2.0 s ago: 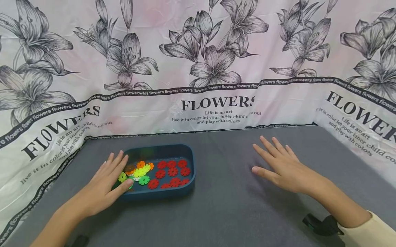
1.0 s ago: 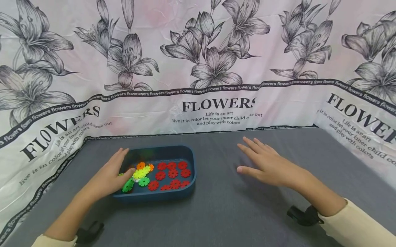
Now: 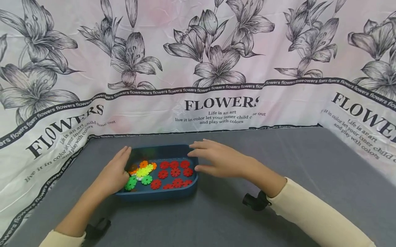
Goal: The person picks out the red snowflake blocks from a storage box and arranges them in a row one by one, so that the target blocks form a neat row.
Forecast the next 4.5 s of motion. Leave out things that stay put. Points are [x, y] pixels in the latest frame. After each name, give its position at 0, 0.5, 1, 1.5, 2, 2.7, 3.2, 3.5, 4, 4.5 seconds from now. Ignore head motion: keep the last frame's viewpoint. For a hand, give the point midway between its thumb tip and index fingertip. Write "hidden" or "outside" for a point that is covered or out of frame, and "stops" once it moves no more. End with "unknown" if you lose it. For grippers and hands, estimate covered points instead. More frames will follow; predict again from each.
red snowflake block: [156, 185] [156, 185] [156, 186] [159, 188] [162, 186] [165, 185] [174, 171] [178, 166] [188, 156] [199, 153]
right hand: [196, 163] [169, 186] [167, 191] [166, 193] [171, 193] [167, 182] [177, 168] [183, 163] [193, 153] [203, 149]

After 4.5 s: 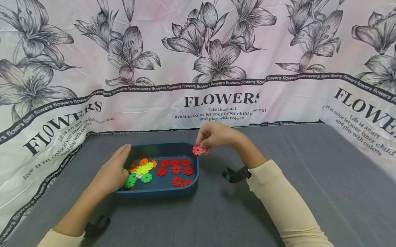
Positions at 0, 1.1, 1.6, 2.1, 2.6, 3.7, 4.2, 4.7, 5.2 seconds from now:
red snowflake block: [198, 150] [204, 160] stops
right hand: [203, 146] [209, 155] [196, 139] [170, 174] [174, 181] [176, 186] [178, 185] [176, 182] [178, 176]

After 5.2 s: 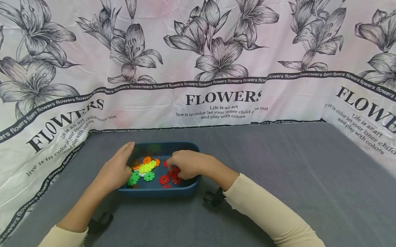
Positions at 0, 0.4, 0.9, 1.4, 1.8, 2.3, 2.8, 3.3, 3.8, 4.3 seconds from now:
red snowflake block: hidden hidden hidden [167, 175] [173, 165] [185, 158] [192, 153] [206, 152] [215, 156] [217, 158]
right hand: [179, 174] [176, 181] [177, 181] [173, 175] [178, 164] [189, 155] [197, 150] [211, 149] [220, 152] [221, 153]

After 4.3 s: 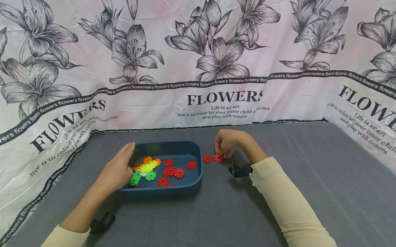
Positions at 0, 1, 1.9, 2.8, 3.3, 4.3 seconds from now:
right hand: [223, 153] [191, 142] [169, 174] [164, 186] [175, 186] [187, 183]

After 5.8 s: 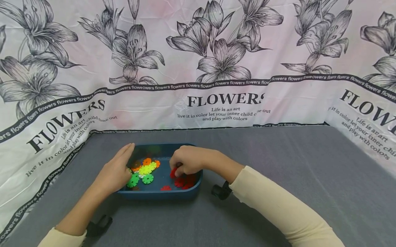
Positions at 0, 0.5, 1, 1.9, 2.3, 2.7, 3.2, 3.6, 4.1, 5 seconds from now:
red snowflake block: [175, 174] [178, 174] [180, 167] [186, 161] [194, 159] [205, 158] [218, 158] [229, 160] stops
right hand: [179, 175] [180, 171] [184, 163] [192, 157] [200, 155] [210, 154] [224, 154] [234, 156] [231, 161] [230, 161]

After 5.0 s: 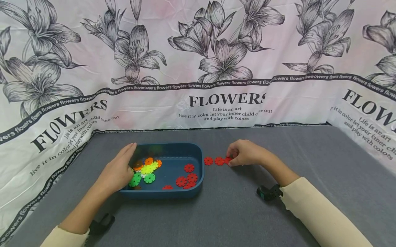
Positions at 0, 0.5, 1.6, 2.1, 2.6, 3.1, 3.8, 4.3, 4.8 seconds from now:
bunch of red snowflake blocks: [187, 181] [187, 181] hidden hidden hidden hidden [187, 181] [177, 173] [168, 178]
right hand: [232, 161] [230, 160] [171, 178] [168, 189] [178, 191] [188, 189] [179, 184] [174, 172] [169, 179]

